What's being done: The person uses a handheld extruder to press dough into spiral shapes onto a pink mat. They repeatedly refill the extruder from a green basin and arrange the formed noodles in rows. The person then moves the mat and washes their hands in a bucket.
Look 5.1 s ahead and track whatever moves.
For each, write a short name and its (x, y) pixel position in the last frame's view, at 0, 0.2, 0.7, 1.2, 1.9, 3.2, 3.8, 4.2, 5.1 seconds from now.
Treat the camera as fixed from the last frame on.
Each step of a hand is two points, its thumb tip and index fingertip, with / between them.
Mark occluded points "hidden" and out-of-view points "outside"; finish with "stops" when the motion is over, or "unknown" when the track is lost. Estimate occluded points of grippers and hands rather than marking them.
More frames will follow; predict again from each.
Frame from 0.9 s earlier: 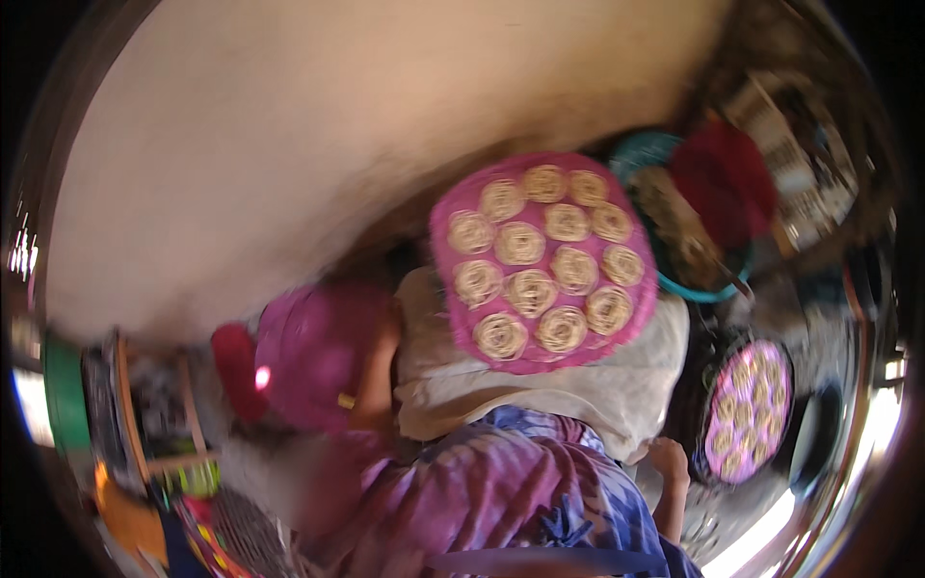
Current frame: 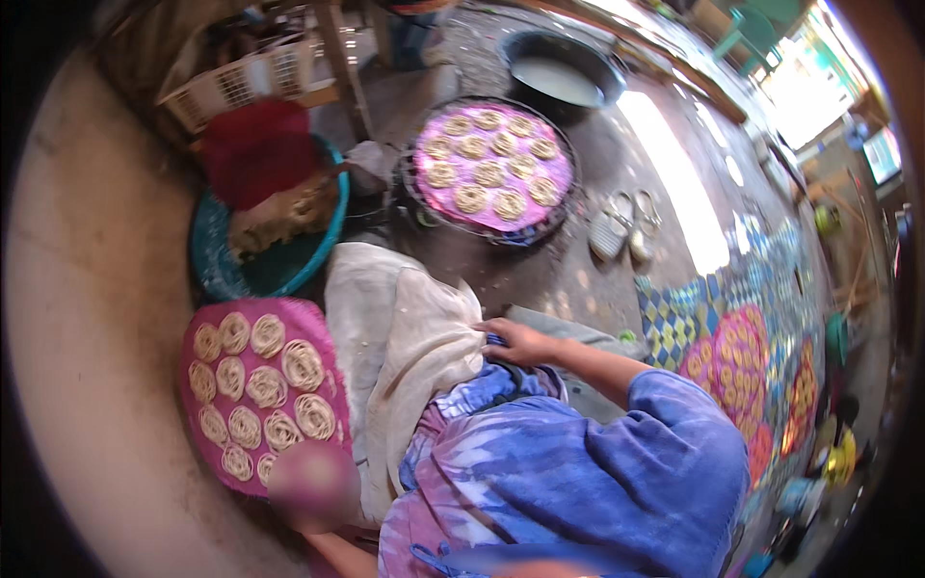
pink mat with noodle spirals: hidden hidden (263, 406) (282, 440) (302, 470) (269, 436) (267, 438) (265, 440) (296, 392)
light green plastic cup: (627, 337) (627, 337) (616, 273) (354, 225) hidden (312, 286) (426, 303) (363, 209) (479, 228)
orange plastic cup: hidden hidden hidden hidden hidden (271, 363) (411, 367) stops
right hand: (485, 350)/(473, 329) (609, 287)/(610, 286) (626, 274)/(624, 269) (377, 212)/(370, 206) (319, 327)/(319, 324) (324, 262)/(312, 259) (435, 280)/(430, 277) (371, 190)/(373, 181) (492, 217)/(496, 213)

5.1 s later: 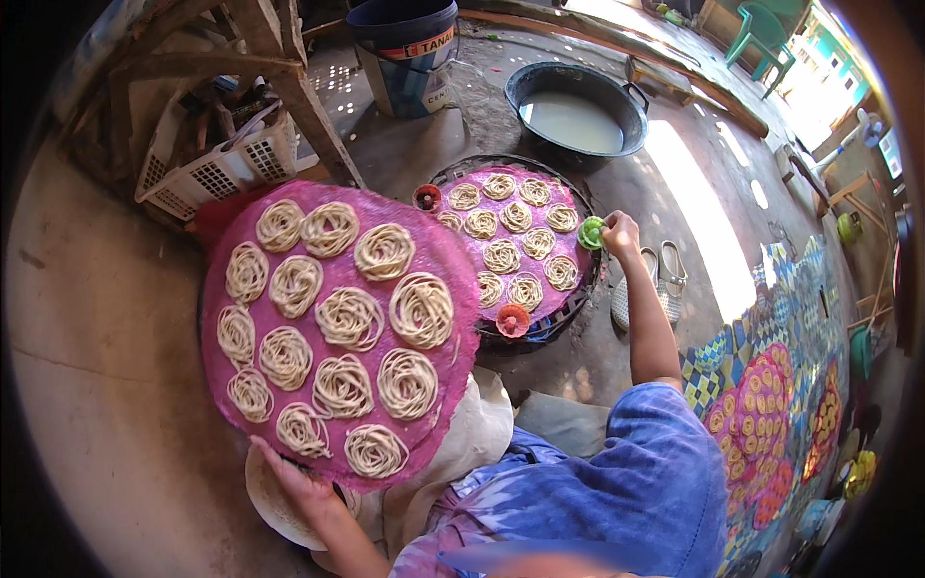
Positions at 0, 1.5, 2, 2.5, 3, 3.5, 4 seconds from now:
pink mat with noodle spirals: (341, 329) (506, 242) stops
light green plastic cup: (593, 230) (658, 260) (651, 262) (479, 313) (389, 395) (317, 455) hidden
off-white cloth: (470, 426) (470, 426) (470, 426) (470, 426) (470, 426) (382, 501) (396, 533)
left hand: (249, 439)/(267, 414) (421, 256)/(442, 257) (423, 264)/(429, 263) (433, 376)/(428, 361) (373, 513)/(372, 500) (419, 541)/(409, 535) outside
right hand: (603, 227)/(607, 224) (660, 261)/(661, 259) (655, 264)/(657, 259) (483, 306)/(482, 299) (333, 463)/(331, 439) (440, 441)/(424, 430) (368, 329)/(369, 306)

